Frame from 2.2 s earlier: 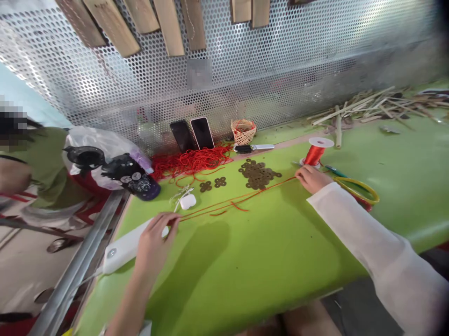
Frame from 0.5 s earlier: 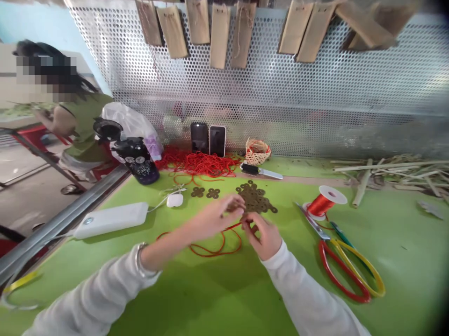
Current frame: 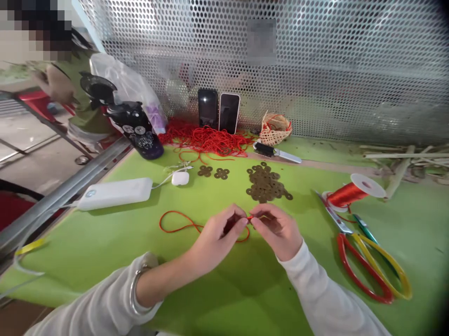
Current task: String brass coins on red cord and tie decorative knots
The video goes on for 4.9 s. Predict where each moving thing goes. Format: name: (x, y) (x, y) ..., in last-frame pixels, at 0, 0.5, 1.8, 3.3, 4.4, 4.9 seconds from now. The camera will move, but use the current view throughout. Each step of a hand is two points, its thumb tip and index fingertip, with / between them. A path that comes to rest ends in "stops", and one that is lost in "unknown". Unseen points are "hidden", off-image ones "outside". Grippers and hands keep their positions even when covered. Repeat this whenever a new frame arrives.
length of red cord: (193, 224) (194, 224) (259, 206) (289, 201) (299, 207) (303, 206)
left hand: (248, 220)/(244, 229) (247, 222)/(244, 231) (226, 215)/(225, 229) (192, 208)/(182, 220) (201, 216)/(196, 226) (203, 216)/(199, 226)
right hand: (252, 219)/(251, 215) (249, 224)/(248, 222) (338, 186)/(342, 187) (416, 195)/(424, 194) unknown

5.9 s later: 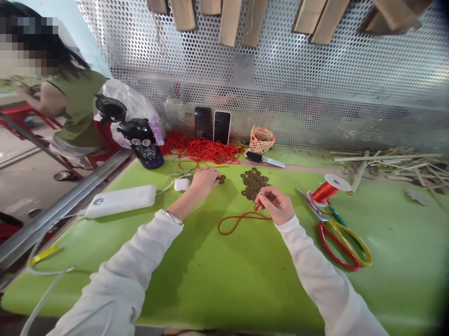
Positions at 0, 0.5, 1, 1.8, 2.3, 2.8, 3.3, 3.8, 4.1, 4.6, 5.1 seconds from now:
brass coin: (220, 178) (220, 178) (222, 177) (251, 201) (249, 199) (252, 202) (253, 202) (252, 202) stops
left hand: (217, 180)/(217, 181) (218, 181)/(217, 178) (222, 179)/(220, 177) (250, 198)/(247, 196) (246, 199)/(245, 196) (248, 204)/(250, 200) (249, 206)/(254, 205) (249, 203)/(254, 203) (246, 207)/(252, 204) (245, 206)/(248, 206) (249, 206)/(246, 204)
right hand: (258, 197)/(260, 197) (254, 198)/(255, 198) (255, 198)/(255, 197) (254, 203)/(254, 201) (253, 205)/(253, 203) (253, 205)/(255, 203) (253, 206)/(251, 197) (253, 204)/(252, 199) (251, 209)/(250, 201) stops

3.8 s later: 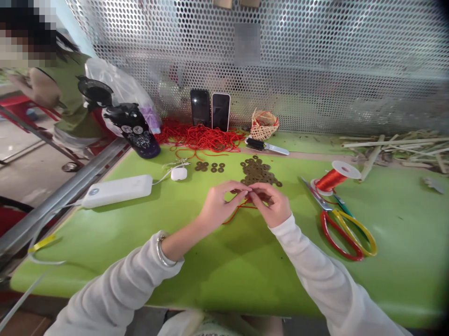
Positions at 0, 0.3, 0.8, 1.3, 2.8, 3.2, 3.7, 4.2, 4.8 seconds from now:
length of red cord: (241, 206) (244, 206) (247, 206) (245, 206) (252, 203) (251, 203) (274, 184) (289, 186) (256, 183)
brass coin: (249, 191) (248, 192) (247, 192) (246, 190) (250, 201) (250, 197) (223, 195) (199, 193) hidden
left hand: (246, 192)/(252, 193) (243, 197)/(249, 194) (242, 196)/(245, 196) (246, 196)/(243, 194) (249, 203)/(254, 196) (252, 200)/(252, 197) (228, 188)/(231, 188) (200, 190)/(201, 194) (175, 195)/(175, 200)
right hand: (251, 194)/(250, 189) (249, 199)/(248, 191) (251, 199)/(247, 192) (250, 198)/(249, 191) (249, 207)/(251, 205) (252, 202)/(253, 202) (379, 164)/(379, 167) (401, 168)/(401, 173) unknown

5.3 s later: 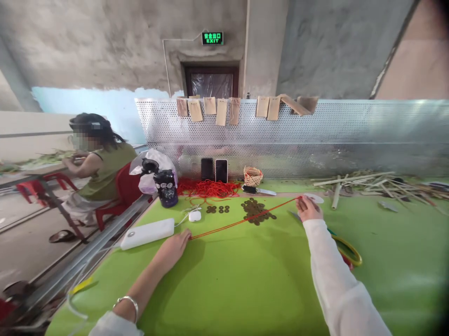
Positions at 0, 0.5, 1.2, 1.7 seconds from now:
length of red cord: (244, 220) (243, 221) (225, 231) (225, 231)
left hand: (188, 235)/(190, 240) (187, 238)/(190, 242) (264, 209)/(265, 212) (251, 214)/(252, 222)
right hand: (305, 194)/(302, 195) (305, 195)/(301, 196) (263, 208)/(263, 208) (252, 215)/(250, 215)

